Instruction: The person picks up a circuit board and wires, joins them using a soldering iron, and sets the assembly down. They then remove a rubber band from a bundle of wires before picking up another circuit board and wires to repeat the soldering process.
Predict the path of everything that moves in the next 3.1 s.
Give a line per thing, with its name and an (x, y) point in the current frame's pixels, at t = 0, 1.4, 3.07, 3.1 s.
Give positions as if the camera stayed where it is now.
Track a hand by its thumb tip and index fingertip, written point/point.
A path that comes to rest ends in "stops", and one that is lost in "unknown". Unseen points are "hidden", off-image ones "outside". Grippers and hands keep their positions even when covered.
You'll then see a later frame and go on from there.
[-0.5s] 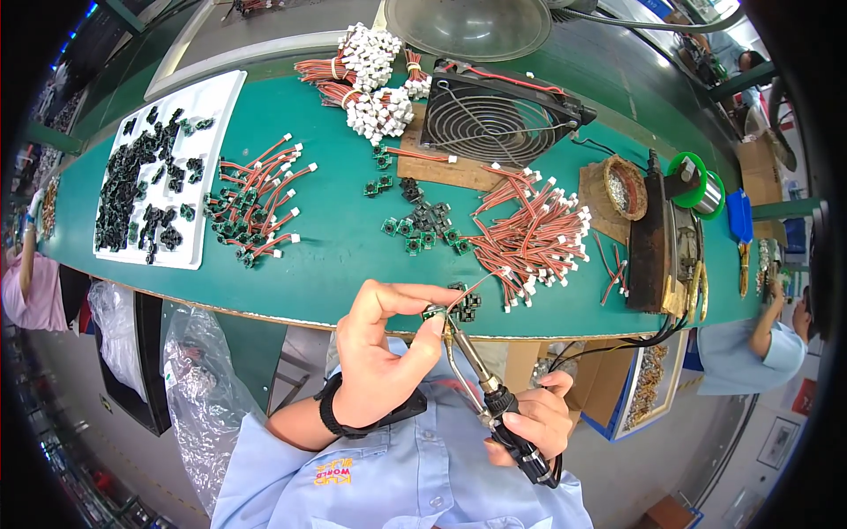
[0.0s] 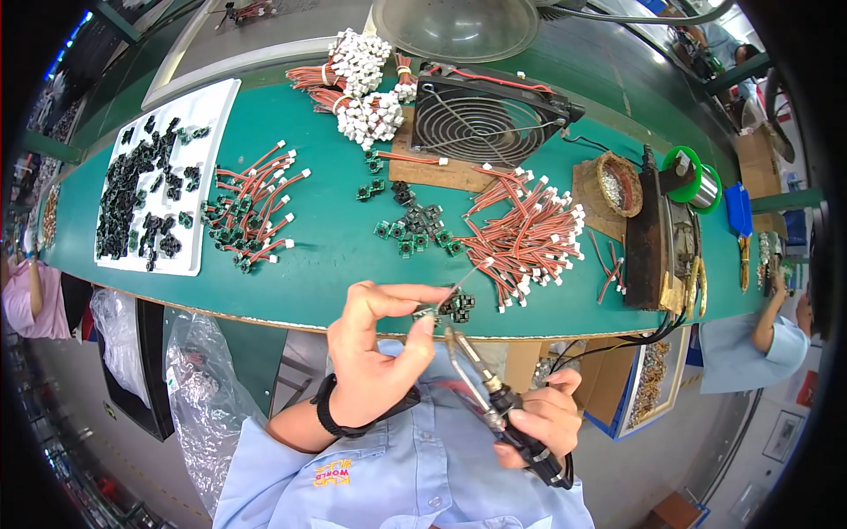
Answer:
soldering iron with black handle: (507, 407) (518, 413) (524, 419) (524, 419)
small green circuit board: (426, 316) (437, 336) (450, 336) (450, 336)
red and black wire with white connector: (461, 282) (478, 314) (494, 313) (493, 312)
left hand: (427, 324)/(408, 316) (435, 337)/(418, 321) (447, 337)/(432, 324) (447, 338)/(432, 323)
right hand: (488, 435)/(509, 413) (500, 453)/(523, 423) (516, 463)/(535, 433) (509, 463)/(527, 434)

